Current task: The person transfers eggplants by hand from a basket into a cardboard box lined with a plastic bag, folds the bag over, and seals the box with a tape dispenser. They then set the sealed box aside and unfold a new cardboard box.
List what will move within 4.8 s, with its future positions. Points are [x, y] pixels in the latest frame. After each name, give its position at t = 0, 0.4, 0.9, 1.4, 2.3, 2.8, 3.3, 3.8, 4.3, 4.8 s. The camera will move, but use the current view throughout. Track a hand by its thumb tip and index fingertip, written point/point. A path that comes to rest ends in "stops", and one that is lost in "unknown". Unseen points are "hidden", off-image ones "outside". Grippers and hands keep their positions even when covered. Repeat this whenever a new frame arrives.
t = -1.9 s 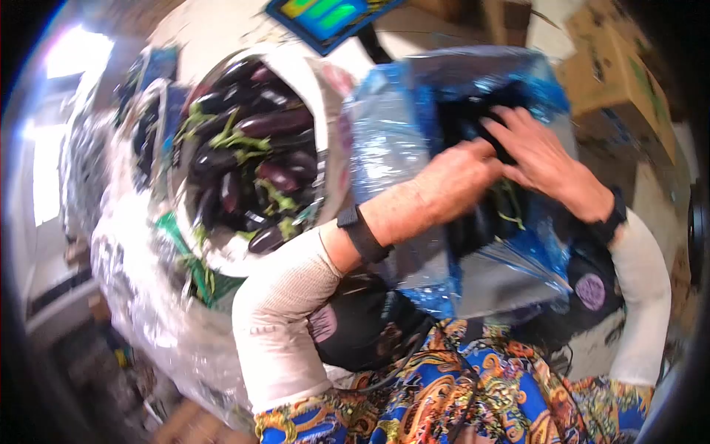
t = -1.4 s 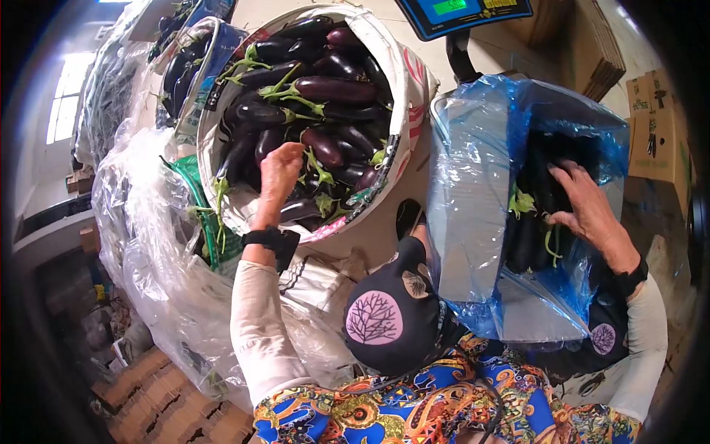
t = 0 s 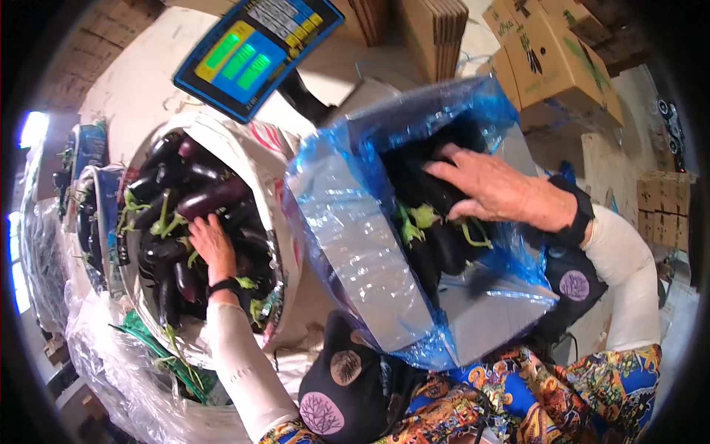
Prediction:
blue plastic liner bag: [416, 228] [416, 228] [416, 228] [416, 228] [416, 228] [416, 228] [416, 228] [438, 225] [438, 220] [466, 221]
long dark eggplant with curved stem: [222, 239] [213, 241] [453, 207] [422, 196] [435, 175] [430, 173] [441, 178] [444, 185] stops
left hand: [216, 230]/[213, 220] [223, 277]/[216, 268] [449, 318]/[455, 272] [393, 234]/[390, 230] [407, 213]/[431, 189] [410, 213]/[428, 198] [409, 229]/[425, 199] [349, 178]/[312, 147] [322, 159]/[315, 146] [405, 217]/[414, 200]
right hand: [458, 211]/[430, 168] [467, 209]/[454, 173] [495, 291]/[439, 235] [432, 227]/[453, 200] [465, 235]/[474, 220] [443, 236]/[461, 231] [482, 245]/[493, 231] [510, 127]/[509, 106] [490, 117]/[479, 74] [533, 138]/[532, 132]

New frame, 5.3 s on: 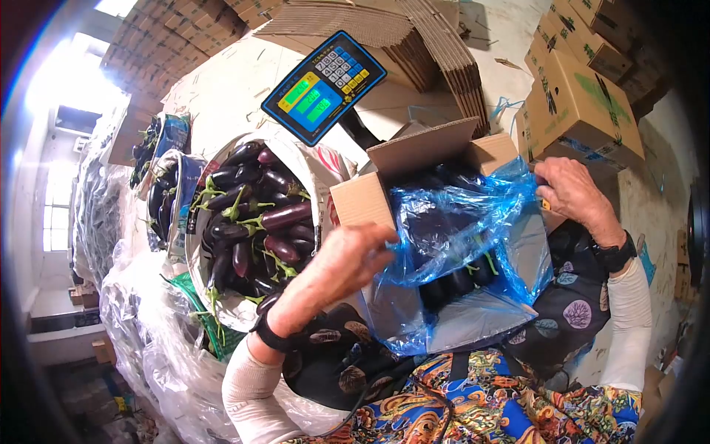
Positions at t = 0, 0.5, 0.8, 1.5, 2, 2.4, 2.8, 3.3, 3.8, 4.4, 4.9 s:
blue plastic liner bag: [460, 244] [454, 252] [454, 252] [453, 272] [459, 273] [472, 291] [476, 248] [461, 244] [471, 264] [484, 261] [481, 283]
left hand: [386, 259]/[392, 245] [365, 236]/[339, 201] [368, 246]/[333, 202] [360, 295]/[355, 293] [409, 356]/[406, 302] [418, 357]/[411, 347] [424, 231]/[424, 231] [452, 237]/[449, 210] [421, 255]/[423, 248] [388, 231]/[389, 224] [402, 258]/[425, 253]
right hand: [542, 193]/[545, 185] [531, 161]/[535, 142] [535, 147]/[522, 143] [518, 258]/[526, 245] [530, 299]/[533, 280] [550, 320]/[525, 315] [514, 268]/[511, 219] [472, 248]/[468, 237] [517, 296]/[508, 279] [565, 196]/[558, 169] [489, 256]/[488, 233]

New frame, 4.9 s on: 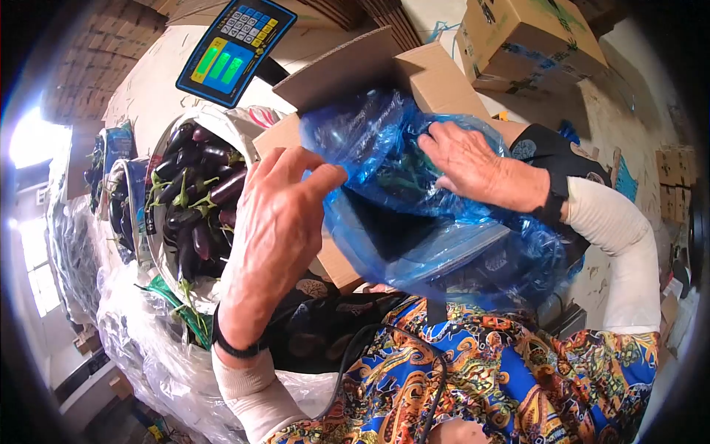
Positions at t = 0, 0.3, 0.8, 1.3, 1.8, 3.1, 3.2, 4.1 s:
blue plastic liner bag: [422, 200] [403, 190] [406, 176] [435, 177] [418, 170] [390, 149] [390, 149] [386, 166]
long dark eggplant with curved stem: hidden hidden [388, 152] hidden hidden [374, 117] [360, 111] [290, 179]
left hand: [311, 188]/[336, 176] [372, 222]/[381, 215] [345, 125]/[353, 101] [360, 168]/[382, 125] [331, 120]/[330, 114] [369, 138]/[386, 125] [329, 110]/[347, 97] [227, 220]/[230, 190]
right hand: [439, 174]/[430, 148] [432, 146]/[437, 121] [486, 65]/[486, 59] [490, 43]/[492, 43] [487, 57]/[489, 60] [471, 57]/[471, 46] [469, 46]/[471, 37] [354, 114]/[360, 108]

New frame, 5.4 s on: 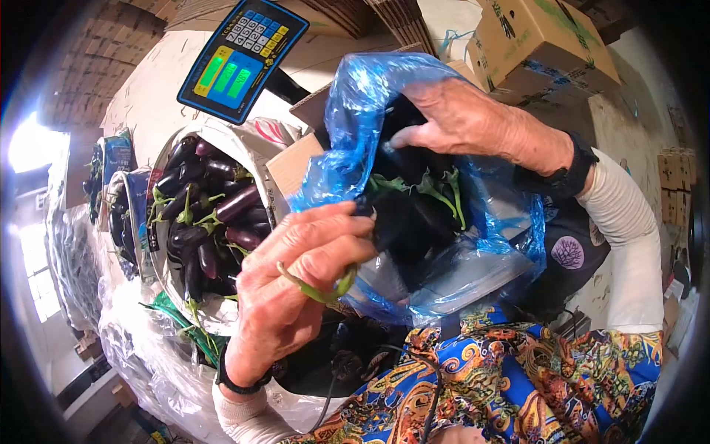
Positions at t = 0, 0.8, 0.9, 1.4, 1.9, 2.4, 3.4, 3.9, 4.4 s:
blue plastic liner bag: [427, 194] [345, 214] [344, 218] [329, 219] [381, 208] [329, 219] [316, 207] [336, 210] [409, 196]
long dark eggplant with curved stem: [383, 222] [184, 263] [191, 263] [191, 280] stops
plump purple eggplant: hidden [241, 302] [241, 302] [250, 299] [204, 267] [265, 295] [265, 295] [265, 295] hidden
curved glossy black eggplant: hidden [200, 298] [200, 298] [200, 298] [200, 298] [200, 298] [242, 276] [189, 265] [365, 163]
left hand: [348, 264]/[366, 244] [160, 297]/[157, 289] [172, 297]/[171, 293] [263, 290]/[262, 275] [176, 289]/[157, 264] [192, 278]/[172, 263] [238, 268]/[238, 265] [175, 305]/[158, 276] [398, 235]/[427, 199]
right hand: [394, 142]/[377, 88] [297, 110]/[320, 98] [290, 106]/[321, 97] [293, 107]/[330, 96] [310, 108]/[311, 99] [292, 108]/[317, 101] [302, 91]/[337, 82] [304, 100]/[307, 96] [291, 110]/[318, 98]

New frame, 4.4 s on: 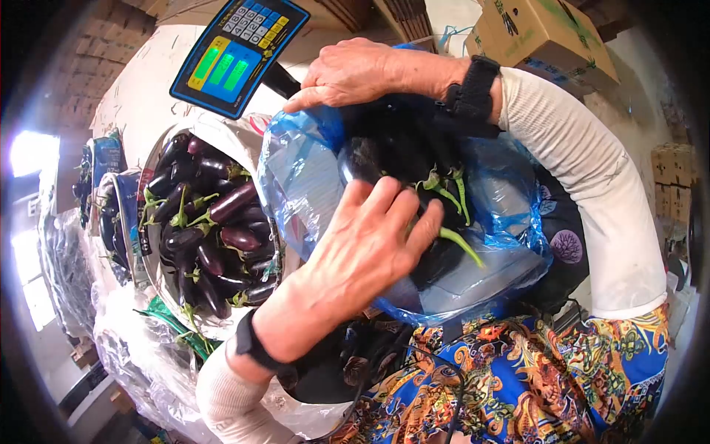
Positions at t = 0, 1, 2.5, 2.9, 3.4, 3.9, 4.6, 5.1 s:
blue plastic liner bag: [410, 200] [421, 203] [393, 192] [394, 197] [446, 235] [452, 230] [436, 218] [425, 240]
curved glossy black eggplant: [368, 169] [371, 158] [351, 185] [351, 185] hidden hidden hidden hidden
left hand: [401, 240]/[430, 204] [390, 200]/[393, 177] [298, 148]/[265, 132] [286, 148]/[282, 138] [384, 326]/[413, 287] [402, 300]/[418, 291] [413, 241]/[420, 208] [346, 262]/[332, 176]
right hand: [290, 112]/[316, 98] [335, 103]/[343, 86] [420, 92]/[435, 65] [428, 114]/[417, 103] [489, 218]/[486, 203] [527, 207]/[531, 193] [469, 211]/[452, 205] [492, 223]/[489, 215]

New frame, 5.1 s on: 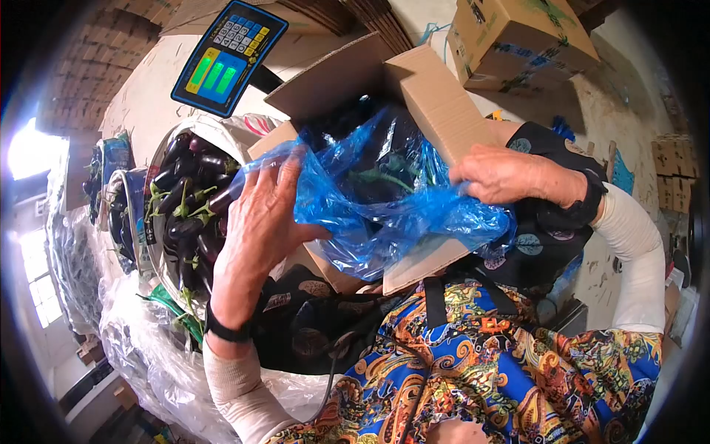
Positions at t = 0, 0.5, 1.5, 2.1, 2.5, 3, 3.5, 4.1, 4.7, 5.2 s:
blue plastic liner bag: [383, 200] [388, 207] [379, 155] [384, 159] [380, 143] [386, 139] [386, 139] [386, 139] [386, 139] hidden
cardboard box with flaps: [377, 161] [377, 161] [377, 161] [386, 164] [386, 162] [389, 165] [369, 138] [366, 139] [339, 150] [360, 142]
left hand: [317, 229]/[300, 148] [318, 229]/[325, 217] [420, 230]/[423, 231] [416, 194]/[422, 190] [403, 189]/[419, 181] [335, 83]/[335, 43] [379, 159]/[351, 111] [388, 156]/[358, 111] [265, 139]/[259, 132] [358, 123]/[337, 86]
right hand: [465, 193]/[463, 187] [462, 275]/[451, 235] [418, 216]/[405, 215] [468, 268]/[457, 245] [443, 216]/[436, 205] [441, 236]/[418, 210] [395, 206]/[390, 199] [467, 106]/[454, 107] [357, 123]/[351, 83] [365, 113]/[352, 83]

